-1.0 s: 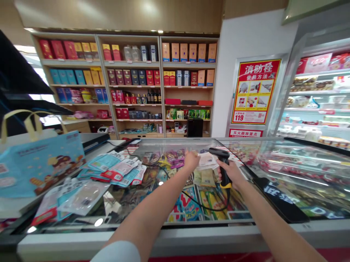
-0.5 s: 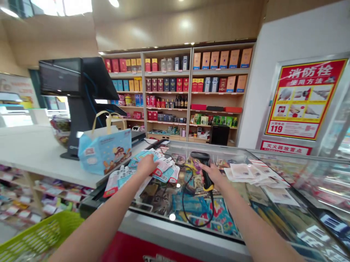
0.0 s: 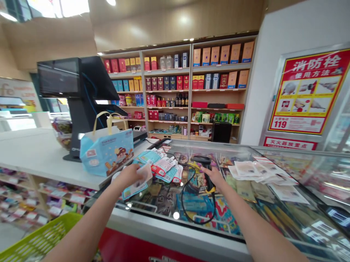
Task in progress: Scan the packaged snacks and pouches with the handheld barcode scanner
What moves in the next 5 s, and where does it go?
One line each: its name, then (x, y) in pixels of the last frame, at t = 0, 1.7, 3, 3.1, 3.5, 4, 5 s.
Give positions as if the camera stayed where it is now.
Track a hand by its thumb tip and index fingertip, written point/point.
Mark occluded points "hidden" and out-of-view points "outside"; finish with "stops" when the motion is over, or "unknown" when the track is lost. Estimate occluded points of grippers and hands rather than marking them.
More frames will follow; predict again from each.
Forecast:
black and yellow barcode scanner: (206, 171) (206, 169) (261, 168) (254, 166) (215, 161) (215, 166) (212, 172)
flat white snack packet: hidden (191, 153) hidden hidden (257, 164) stops
red and white spout pouch: (162, 167) (162, 167) (162, 167) (162, 167) (166, 160) (173, 158) (186, 153)
right hand: (198, 167)/(202, 170) (198, 167)/(203, 171) (251, 162)/(257, 168) (244, 161)/(250, 167) (208, 158)/(213, 163) (208, 162)/(210, 166) (204, 171)/(208, 173)

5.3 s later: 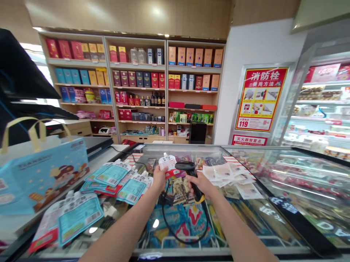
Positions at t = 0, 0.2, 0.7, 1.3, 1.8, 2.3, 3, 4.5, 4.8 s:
black and yellow barcode scanner: (191, 178) (204, 172) (233, 173) (202, 178) (181, 179) (182, 180) (178, 186) (243, 185) (234, 184)
red and white spout pouch: (169, 166) (185, 166) (196, 169) (212, 174) stops
blue spout pouch: (133, 189) (133, 189) (133, 189) (133, 189) (137, 193) (151, 163) (152, 166) hidden hidden
left hand: (168, 166)/(165, 163) (184, 166)/(181, 163) unknown
right hand: (183, 176)/(188, 178) (197, 172)/(200, 172) (225, 171)/(229, 173) (193, 177)/(197, 178) (173, 177)/(175, 178) (175, 180)/(178, 180) (170, 188)/(175, 189) (232, 180)/(233, 181) (225, 180)/(228, 183)

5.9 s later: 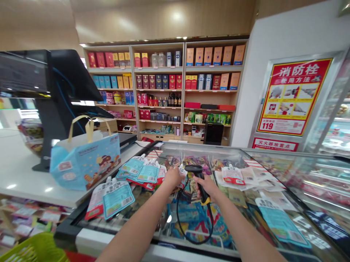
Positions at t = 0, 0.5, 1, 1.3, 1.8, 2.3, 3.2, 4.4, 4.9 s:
black and yellow barcode scanner: (199, 180) (198, 180) (198, 182) (197, 183) (204, 179) (266, 189) (245, 185) (200, 180) (196, 183)
red and white spout pouch: (181, 175) (179, 172) (173, 161) (172, 161) (177, 163) (207, 174) (265, 196) stops
blue spout pouch: (149, 172) (149, 172) (149, 172) (149, 172) (149, 172) (149, 172) (149, 172) (164, 177) (171, 164)
left hand: (183, 176)/(178, 169) (175, 167)/(173, 169) (164, 161)/(166, 164) (164, 161)/(165, 163) (170, 162)/(171, 164) unknown
right hand: (192, 177)/(196, 180) (190, 179)/(195, 182) (190, 180)/(195, 183) (189, 183)/(194, 186) (196, 177)/(202, 180) (252, 181)/(258, 187) (234, 180)/(239, 184) (193, 178)/(197, 180) (188, 182)/(194, 185)

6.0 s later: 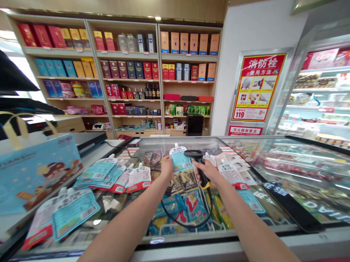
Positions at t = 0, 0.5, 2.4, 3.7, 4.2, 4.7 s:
black and yellow barcode scanner: (199, 164) (235, 165) (178, 174) (176, 176) (222, 165) (237, 169)
blue spout pouch: (180, 159) (221, 161) (211, 168) stops
red and white spout pouch: (139, 178) (139, 178) (146, 174) (149, 158) (204, 156) (214, 161)
left hand: (173, 157)/(172, 157) (214, 161)/(212, 152) (148, 177)/(147, 174) (146, 158)/(148, 157) (198, 155)/(199, 154) unknown
right hand: (191, 162)/(196, 165) (225, 160)/(230, 164) (170, 173)/(175, 175) (168, 174)/(174, 176) (213, 160)/(218, 165) (227, 164)/(230, 166)

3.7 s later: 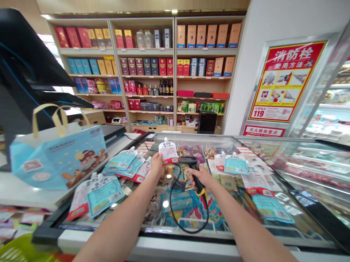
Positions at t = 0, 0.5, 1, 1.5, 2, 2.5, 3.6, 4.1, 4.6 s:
black and yellow barcode scanner: (194, 172) (244, 165) (261, 171) (215, 164) (196, 167) (197, 168) (195, 172) (235, 166) (263, 173)
red and white spout pouch: (168, 152) (225, 154) (232, 161) (241, 168) stops
blue spout pouch: (122, 160) (122, 160) (122, 160) (122, 160) (127, 158) (173, 152) hidden (215, 156) (228, 161)
left hand: (163, 152)/(165, 151) (215, 153)/(215, 152) unknown
right hand: (186, 169)/(191, 171) (234, 160)/(238, 165) (250, 165)/(252, 168) (206, 160)/(210, 164) (187, 164)/(192, 168) (189, 165)/(194, 167) (187, 169)/(193, 174) (227, 162)/(229, 165) (253, 167)/(252, 167)

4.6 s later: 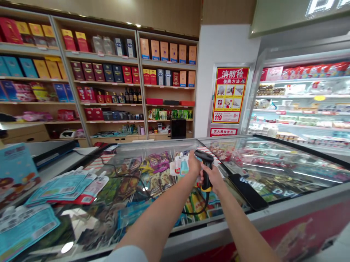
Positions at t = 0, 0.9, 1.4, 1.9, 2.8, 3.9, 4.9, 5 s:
black and yellow barcode scanner: (207, 168) (140, 172) (140, 178) (139, 181) (140, 183) (211, 168) (147, 176) (150, 176)
blue spout pouch: (173, 164) (186, 174) stops
blue spout pouch: (63, 185) (63, 185) (86, 175) (105, 167) (111, 167) (199, 164) (197, 167) (197, 167)
left hand: (198, 158)/(197, 152) (76, 187)/(57, 181) unknown
right hand: (199, 164)/(201, 165) (129, 172)/(136, 174) (130, 177)/(137, 179) (129, 183)/(135, 183) (130, 183)/(138, 185) (203, 164)/(207, 167) (139, 175)/(145, 174) (141, 174)/(147, 175)

